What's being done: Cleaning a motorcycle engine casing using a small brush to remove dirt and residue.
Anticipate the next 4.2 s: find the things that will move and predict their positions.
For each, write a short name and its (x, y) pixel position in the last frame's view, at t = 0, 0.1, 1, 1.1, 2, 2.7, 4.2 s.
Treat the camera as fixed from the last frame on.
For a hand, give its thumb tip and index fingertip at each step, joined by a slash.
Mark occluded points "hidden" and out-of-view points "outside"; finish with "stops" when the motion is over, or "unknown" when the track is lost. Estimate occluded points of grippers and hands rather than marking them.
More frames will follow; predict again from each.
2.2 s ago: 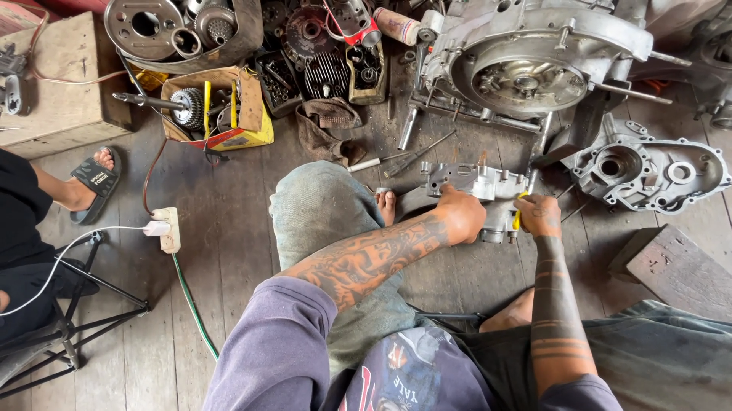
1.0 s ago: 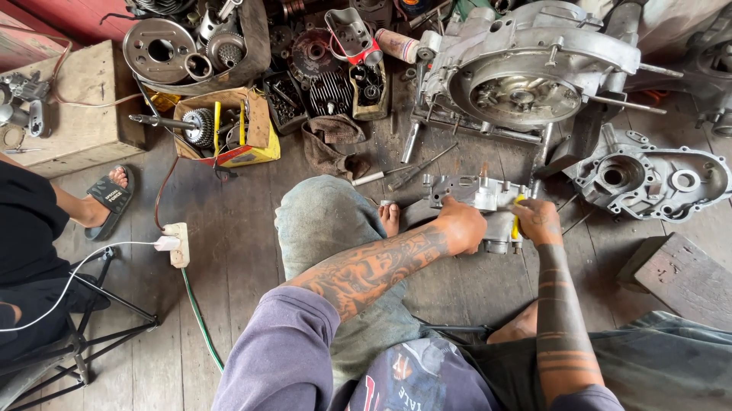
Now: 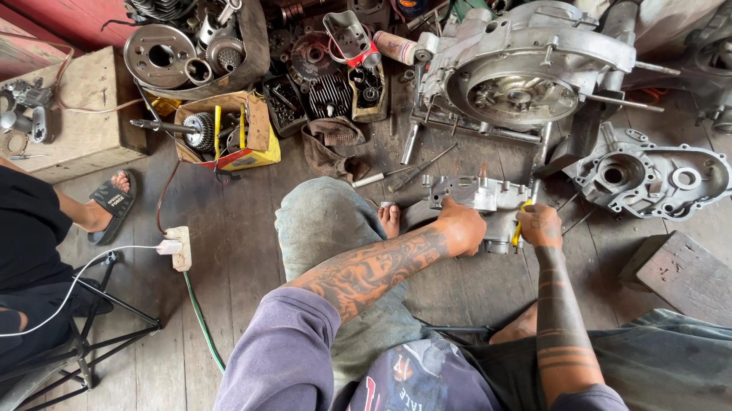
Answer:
yellow small brush: (520, 224) (518, 222) (506, 217) (513, 221) (508, 218) (513, 220) (512, 232)
right hand: (519, 214)/(525, 208) (516, 214)/(521, 209) (504, 209)/(507, 203) (514, 211)/(519, 205) (506, 210)/(509, 202) (508, 210)/(515, 203) (508, 225)/(517, 219)

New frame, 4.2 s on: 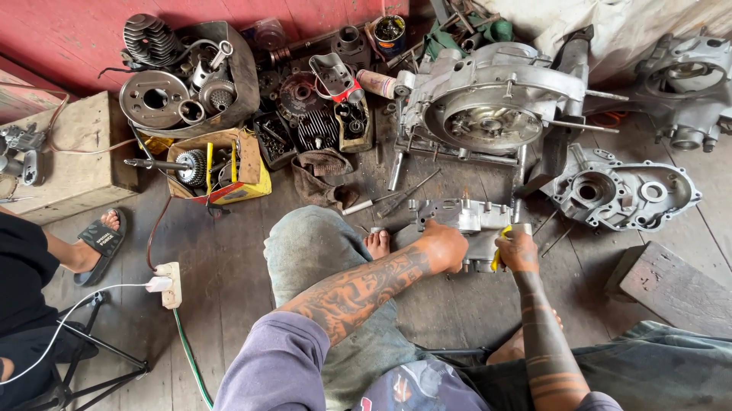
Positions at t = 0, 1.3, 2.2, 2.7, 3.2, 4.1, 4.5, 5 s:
yellow small brush: (500, 248) (484, 245) (484, 240) (496, 246) (491, 243) (503, 248) stops
left hand: (454, 260)/(446, 258) (450, 262)/(441, 255) (450, 258)/(441, 257) (448, 260)/(439, 257) (450, 264)/(441, 252) (452, 275)/(447, 256) stops
right hand: (495, 242)/(504, 236) (482, 236)/(489, 228) (482, 234)/(486, 223) (492, 233)/(486, 221) (486, 240)/(484, 226) (498, 241)/(491, 233) (495, 244)/(492, 232) (500, 242)/(499, 234)

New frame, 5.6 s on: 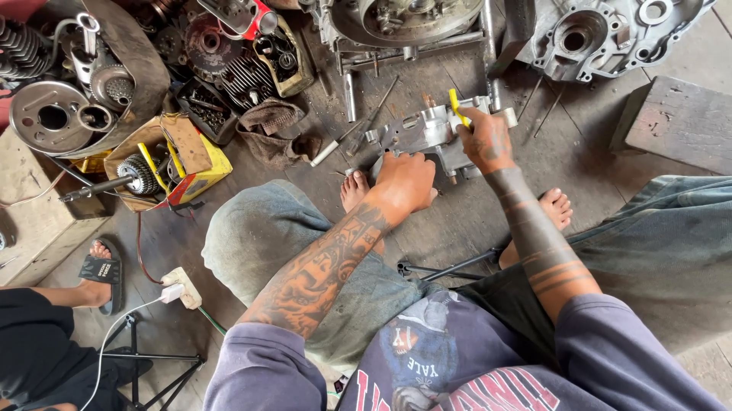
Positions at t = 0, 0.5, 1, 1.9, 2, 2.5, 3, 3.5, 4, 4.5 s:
yellow small brush: (464, 120) (467, 123) (491, 123) (507, 116) (497, 111) (501, 149) (494, 121) (537, 130) (522, 132) (548, 105)
left hand: (431, 191)/(421, 175) (432, 192)/(422, 172) (432, 192)/(421, 174) (430, 191)/(420, 176) (433, 191)/(423, 175) (431, 192)/(421, 174) (426, 191)/(417, 175) (449, 157)/(440, 146) (445, 160)/(443, 156) (447, 171)/(444, 160)
right hand: (461, 127)/(460, 109) (469, 133)/(466, 122) (500, 132)/(493, 123) (518, 120)/(508, 115) (505, 116)/(498, 104) (506, 138)/(499, 145) (499, 131)/(493, 121) (543, 131)/(525, 130) (507, 139)/(512, 135) (527, 110)/(538, 109)

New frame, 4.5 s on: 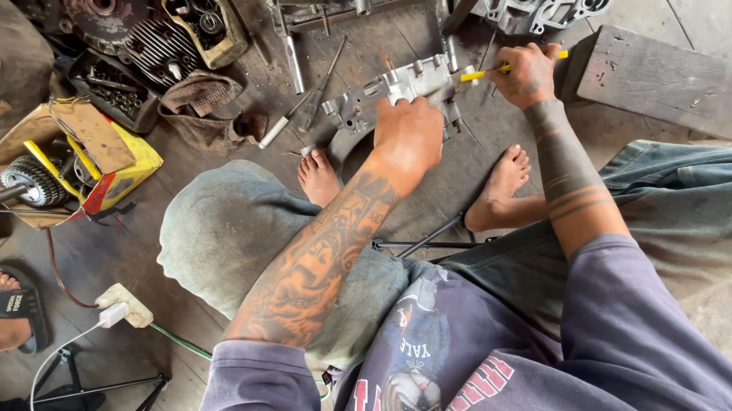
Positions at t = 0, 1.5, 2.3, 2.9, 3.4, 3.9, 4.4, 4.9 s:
yellow small brush: (511, 66) (485, 48) (473, 47) (468, 57) (464, 94) (464, 128) (451, 115) (449, 86)
silver aluminium engine casing half: (396, 105) (398, 103) (402, 102) (404, 104) (396, 104) (410, 112) (402, 116) (400, 111)
left hand: (425, 140)/(420, 128) (418, 143)/(415, 132) (418, 145)/(415, 134) (427, 147)/(417, 133) (425, 143)/(418, 131) (420, 142)/(410, 133) (421, 150)/(410, 135) (425, 154)/(416, 142)
right hand: (491, 73)/(502, 71) (478, 53)/(475, 56) (468, 62)/(472, 64) (466, 70)/(469, 74) (472, 104)/(469, 96) (466, 119)/(462, 114) (451, 109)/(452, 104) (442, 93)/(449, 85)

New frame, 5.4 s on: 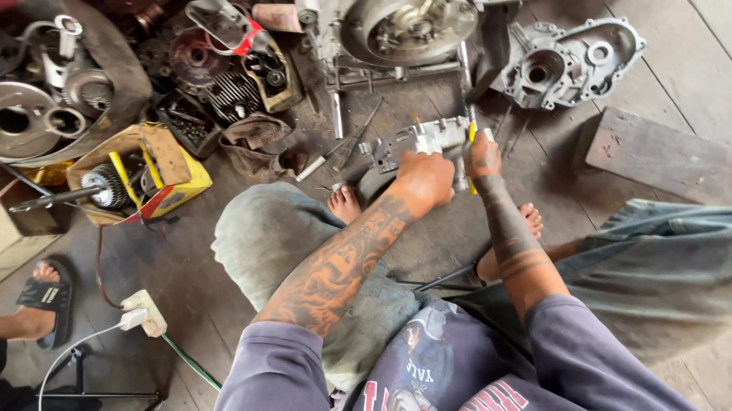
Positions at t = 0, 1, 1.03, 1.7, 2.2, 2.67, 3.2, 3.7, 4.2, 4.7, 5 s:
yellow small brush: (472, 156) (450, 171) (449, 177) (453, 157) (459, 158) (460, 160) (451, 166) (450, 174) (457, 178) (474, 176) (474, 173)
silver aluminium engine casing half: (420, 156) (420, 155) (420, 155) (416, 150) (413, 154) (419, 155) (422, 158) (424, 155) (427, 153) (437, 148) (440, 150)
left hand: (445, 187)/(438, 180) (441, 188)/(431, 177) (440, 187)/(430, 177) (436, 188)/(425, 182) (433, 192)/(426, 188) (432, 194)/(425, 188) (436, 198)/(426, 189) (438, 197)/(428, 186) (434, 191)/(427, 185) (439, 195)/(431, 180) (440, 185)/(431, 168)
right hand: (473, 149)/(473, 147) (454, 166)/(457, 164) (455, 165)/(458, 163) (450, 157)/(459, 154) (456, 152)/(466, 151) (458, 155)/(466, 154) (449, 160)/(456, 161) (446, 173)/(449, 179) (457, 163)/(457, 170) (472, 162)/(473, 168) (478, 176)/(478, 177)

